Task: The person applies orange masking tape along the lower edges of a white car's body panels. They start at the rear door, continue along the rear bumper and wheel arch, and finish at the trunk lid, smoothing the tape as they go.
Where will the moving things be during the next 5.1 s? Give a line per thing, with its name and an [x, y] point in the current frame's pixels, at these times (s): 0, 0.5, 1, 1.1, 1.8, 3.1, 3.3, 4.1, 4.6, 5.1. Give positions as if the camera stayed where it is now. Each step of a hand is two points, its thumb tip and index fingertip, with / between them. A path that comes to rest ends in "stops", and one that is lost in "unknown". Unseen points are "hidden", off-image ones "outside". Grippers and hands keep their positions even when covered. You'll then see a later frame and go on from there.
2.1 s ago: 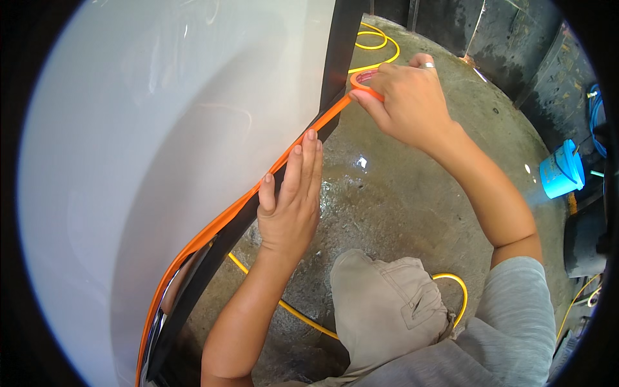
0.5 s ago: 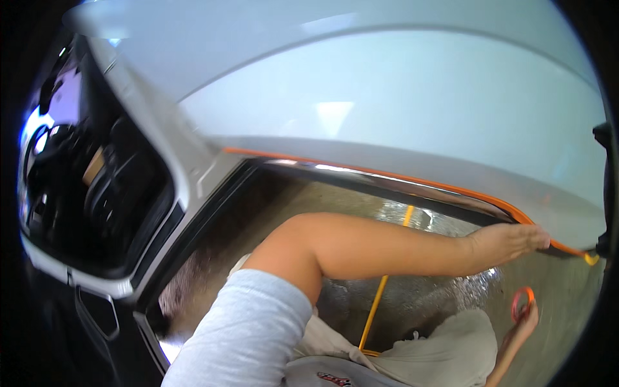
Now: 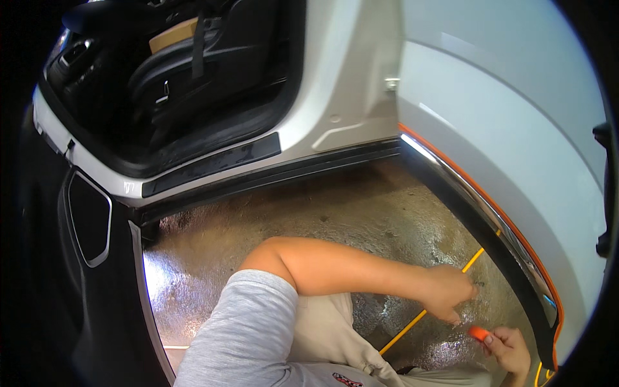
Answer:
orange masking tape roll: [481, 334] [458, 276] [478, 308] [483, 308] [488, 306] [471, 327] [470, 324] [467, 304] [458, 297] [455, 309]
left hand: [448, 320]/[463, 295] [447, 285]/[457, 268] [462, 312]/[466, 308] [463, 313]/[466, 311] [479, 307]/[479, 306] [465, 310]/[465, 304] [465, 302]/[465, 300] [462, 277]/[474, 267] [451, 289]/[459, 280] [450, 289]/[459, 283]
right hand: [488, 338]/[487, 349] [448, 293]/[448, 285] [459, 331]/[465, 318] [469, 327]/[476, 314] [473, 323]/[480, 311] [462, 345]/[480, 317] [462, 345]/[478, 319] [461, 317]/[462, 309] [450, 312]/[454, 308] [440, 330]/[446, 320]

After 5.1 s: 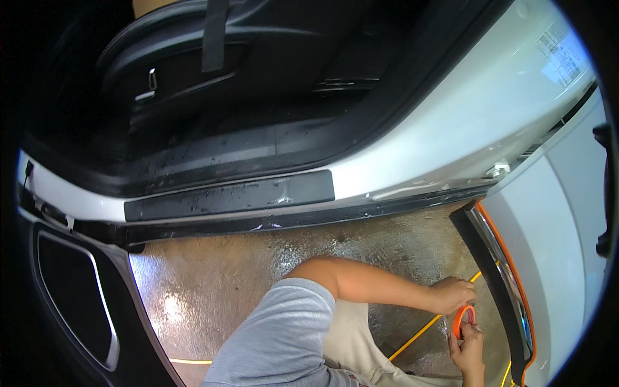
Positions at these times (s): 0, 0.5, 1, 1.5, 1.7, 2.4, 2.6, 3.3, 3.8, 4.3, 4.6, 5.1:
orange masking tape roll: [464, 322] [501, 359] hidden hidden hidden hidden hidden hidden hidden hidden hidden hidden
left hand: [461, 305]/[469, 301] [493, 334]/[495, 329] [548, 349]/[555, 343] unknown
right hand: [452, 338]/[457, 330] [483, 377]/[493, 373] unknown

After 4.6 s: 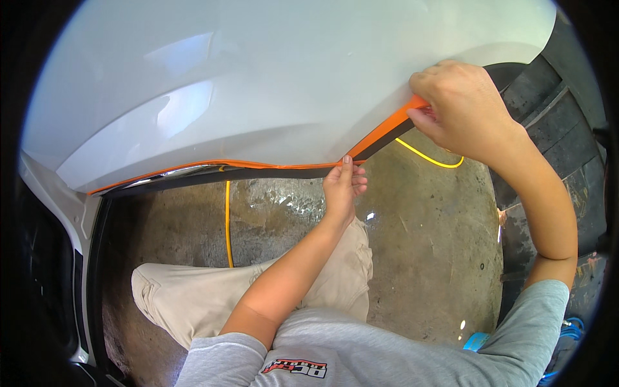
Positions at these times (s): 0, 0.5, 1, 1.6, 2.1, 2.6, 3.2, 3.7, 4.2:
orange masking tape roll: [422, 104] [425, 104] [425, 101] [432, 98] [491, 96] [476, 72] [472, 68] [497, 73] [523, 80]
left hand: [345, 156]/[355, 167] [358, 145]/[371, 167] [372, 131]/[381, 157] [383, 120]/[391, 151] [382, 119]/[399, 156] [403, 101]/[420, 143] [422, 80]/[441, 128] [439, 71]/[453, 124] [439, 67]/[464, 121]
right hand: [422, 106]/[433, 99] [424, 107]/[437, 101] [424, 107]/[437, 98] [427, 107]/[443, 96] [494, 105]/[509, 102] [484, 70]/[504, 77] [494, 77]/[494, 75] [490, 73]/[496, 71] [533, 83]/[551, 97]

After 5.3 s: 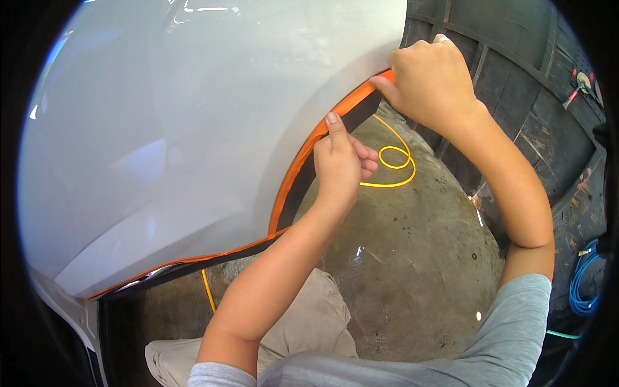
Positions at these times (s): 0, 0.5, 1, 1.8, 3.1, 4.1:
orange masking tape roll: [388, 77] [390, 76] [421, 62] hidden [297, 246] [170, 371]
left hand: [327, 110]/[360, 152] [348, 87]/[381, 134] [348, 88]/[381, 130] [384, 101]/[390, 79] [289, 266]/[287, 256] [151, 365]/[155, 369]
right hand: [383, 79]/[406, 78] [381, 79]/[405, 80] [416, 66]/[432, 65] [395, 64]/[384, 64] [291, 253]/[283, 244] [148, 376]/[158, 358]

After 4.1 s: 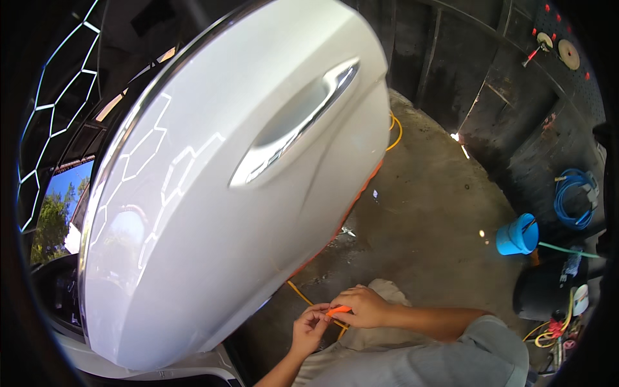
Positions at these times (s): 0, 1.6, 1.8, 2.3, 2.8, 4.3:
orange masking tape roll: [339, 312] [375, 61] [342, 48] [253, 39] [181, 80] [156, 112]
left hand: [328, 317]/[330, 317] [377, 78]/[378, 79] [339, 66]/[340, 67] [246, 66]/[249, 67] [181, 113]/[182, 115] [157, 146]/[156, 147]
right hand: [336, 316]/[334, 309] [381, 62]/[383, 64] [345, 49]/[349, 51] [260, 37]/[260, 36] [188, 74]/[186, 77] [159, 108]/[156, 112]

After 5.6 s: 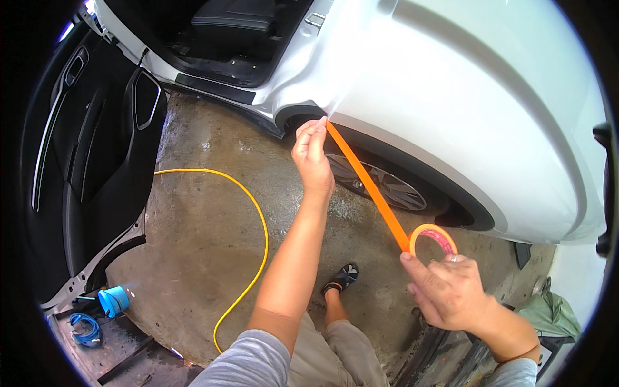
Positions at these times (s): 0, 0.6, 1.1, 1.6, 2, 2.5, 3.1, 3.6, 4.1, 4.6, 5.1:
orange masking tape roll: [432, 250] [468, 222] [478, 212] [483, 218] [486, 216] [490, 221] [494, 215] [485, 216] [483, 217] [480, 229] [499, 248]
left hand: [320, 126]/[324, 120] [332, 125]/[329, 122] [338, 128]/[330, 120] [341, 129]/[331, 122] [341, 130]/[330, 123] [337, 131]/[325, 121] [355, 136]/[323, 120] [428, 171]/[364, 142] [424, 169]/[361, 143] [445, 184]/[387, 146] [451, 191]/[404, 156]
right hand: [417, 290]/[405, 256] [457, 254]/[448, 222] [469, 230]/[461, 207] [473, 236]/[467, 212] [473, 232]/[469, 205] [481, 237]/[468, 206] [483, 230]/[474, 196] [477, 232]/[467, 198] [473, 233]/[464, 197] [477, 235]/[481, 216] [495, 238]/[497, 254]

